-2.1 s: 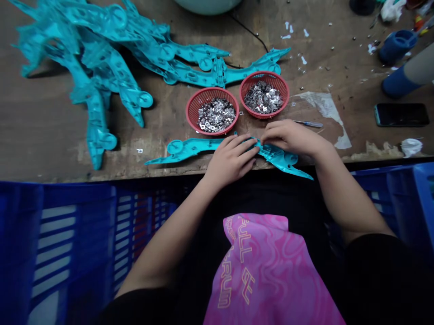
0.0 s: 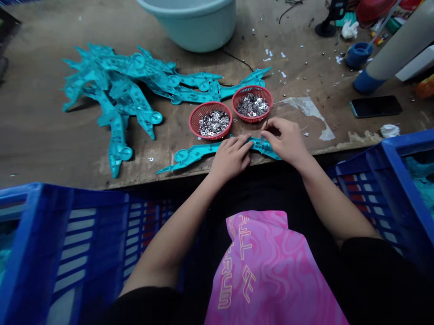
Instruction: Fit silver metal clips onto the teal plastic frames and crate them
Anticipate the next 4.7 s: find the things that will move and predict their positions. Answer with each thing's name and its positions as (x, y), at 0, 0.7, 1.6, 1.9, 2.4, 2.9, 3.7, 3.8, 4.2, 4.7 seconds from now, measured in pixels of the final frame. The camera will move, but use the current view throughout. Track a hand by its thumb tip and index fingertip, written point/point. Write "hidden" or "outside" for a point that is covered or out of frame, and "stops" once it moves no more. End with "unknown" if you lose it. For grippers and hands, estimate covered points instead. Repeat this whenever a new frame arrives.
teal plastic frame: (220, 146) (222, 145) (310, 72) stops
teal plastic frame: (214, 92) (214, 92) (214, 92) (208, 86) hidden (227, 152) (225, 145) stops
small silver metal clip: hidden hidden hidden hidden hidden hidden hidden hidden (251, 106) (258, 134)
left hand: (248, 154)/(255, 142) (248, 154)/(254, 142) (182, 96)/(191, 80) (195, 101)/(198, 91) outside (248, 184)/(256, 180) (238, 162)/(241, 148) (242, 163)/(244, 148) (244, 165)/(248, 153) (245, 164)/(248, 152)
right hand: (262, 132)/(261, 133) (265, 137)/(260, 140) (312, 88)/(325, 71) (311, 86)/(310, 79) (231, 137)/(233, 84) (285, 150)/(277, 132) (247, 107)/(246, 110) (247, 102)/(247, 104) (248, 110)/(250, 112) (257, 133)/(255, 135)

